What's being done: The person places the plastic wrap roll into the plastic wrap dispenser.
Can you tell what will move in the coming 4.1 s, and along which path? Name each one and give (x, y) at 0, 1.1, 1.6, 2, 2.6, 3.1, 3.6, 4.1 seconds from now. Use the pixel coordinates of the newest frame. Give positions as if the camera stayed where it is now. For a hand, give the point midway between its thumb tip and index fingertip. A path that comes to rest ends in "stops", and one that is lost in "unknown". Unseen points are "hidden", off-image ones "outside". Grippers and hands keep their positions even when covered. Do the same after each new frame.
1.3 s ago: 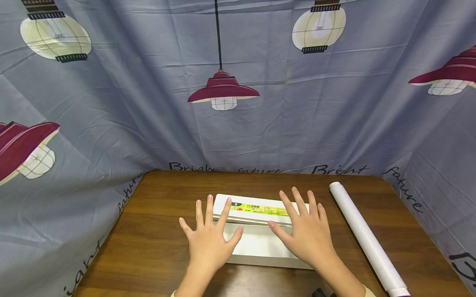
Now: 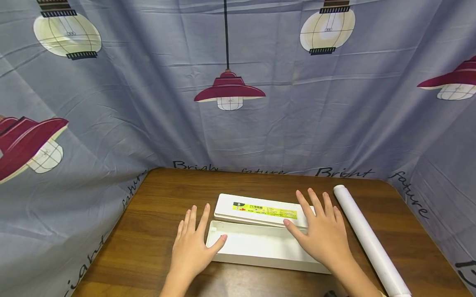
left hand: (221, 221) (226, 231) stops
right hand: (296, 206) (310, 207) (318, 207) (330, 206) (347, 208) (356, 216) (361, 221) (362, 222)

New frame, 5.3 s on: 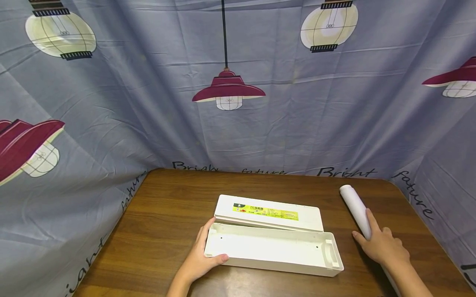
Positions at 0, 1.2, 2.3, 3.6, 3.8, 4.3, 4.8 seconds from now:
white plastic wrap roll: (376, 243) (376, 242) (357, 225) (316, 229) (310, 230) (297, 238) (290, 241)
right hand: (367, 219) (369, 216) (345, 207) (299, 224) (293, 228) (282, 238) (275, 240)

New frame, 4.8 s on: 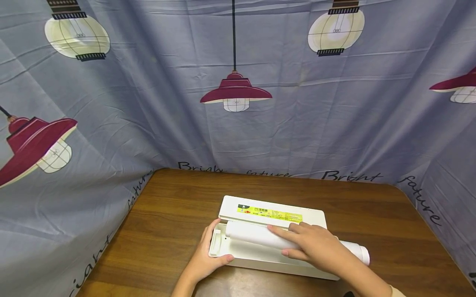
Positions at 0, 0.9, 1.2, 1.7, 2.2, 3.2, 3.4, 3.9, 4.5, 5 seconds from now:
white plastic wrap roll: (295, 242) (291, 245) (290, 246) (286, 247) (283, 248) (281, 249) stops
right hand: (280, 241) (274, 244) (273, 245) (270, 246) (268, 247) stops

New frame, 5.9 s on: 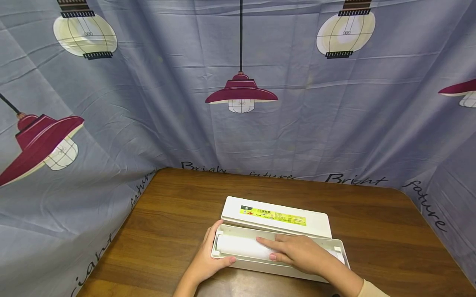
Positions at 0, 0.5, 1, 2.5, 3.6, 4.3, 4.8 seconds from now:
right hand: (268, 250) (269, 250) (269, 249) (269, 248) (276, 251) (306, 250) (328, 253)

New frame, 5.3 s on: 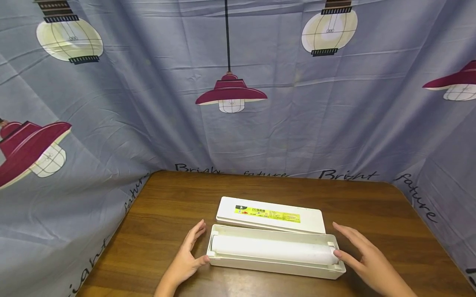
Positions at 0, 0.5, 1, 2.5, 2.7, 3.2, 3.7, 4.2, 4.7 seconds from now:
left hand: (210, 238) (199, 221) (207, 210) (230, 207) (232, 208) (234, 209) (234, 211) (235, 210) (232, 203)
right hand: (338, 239) (347, 223) (334, 213) (315, 217) unknown

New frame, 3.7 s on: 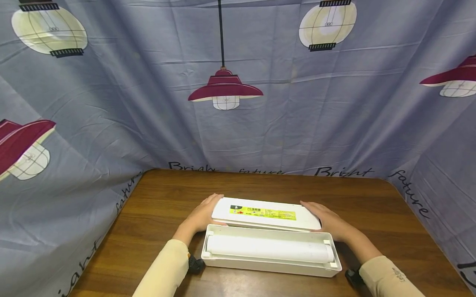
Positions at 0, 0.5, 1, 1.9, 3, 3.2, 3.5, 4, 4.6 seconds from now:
white dispenser lid with yellow label: (266, 213) (267, 211) (266, 205) (269, 213) (267, 237) (268, 241) (269, 242) (273, 242) (272, 244)
left hand: (230, 211) (230, 210) (228, 203) (223, 211) (220, 236) (221, 240) (222, 241) (227, 242) (226, 243)
right hand: (308, 218) (308, 216) (309, 209) (318, 217) (318, 241) (319, 246) (319, 248) stops

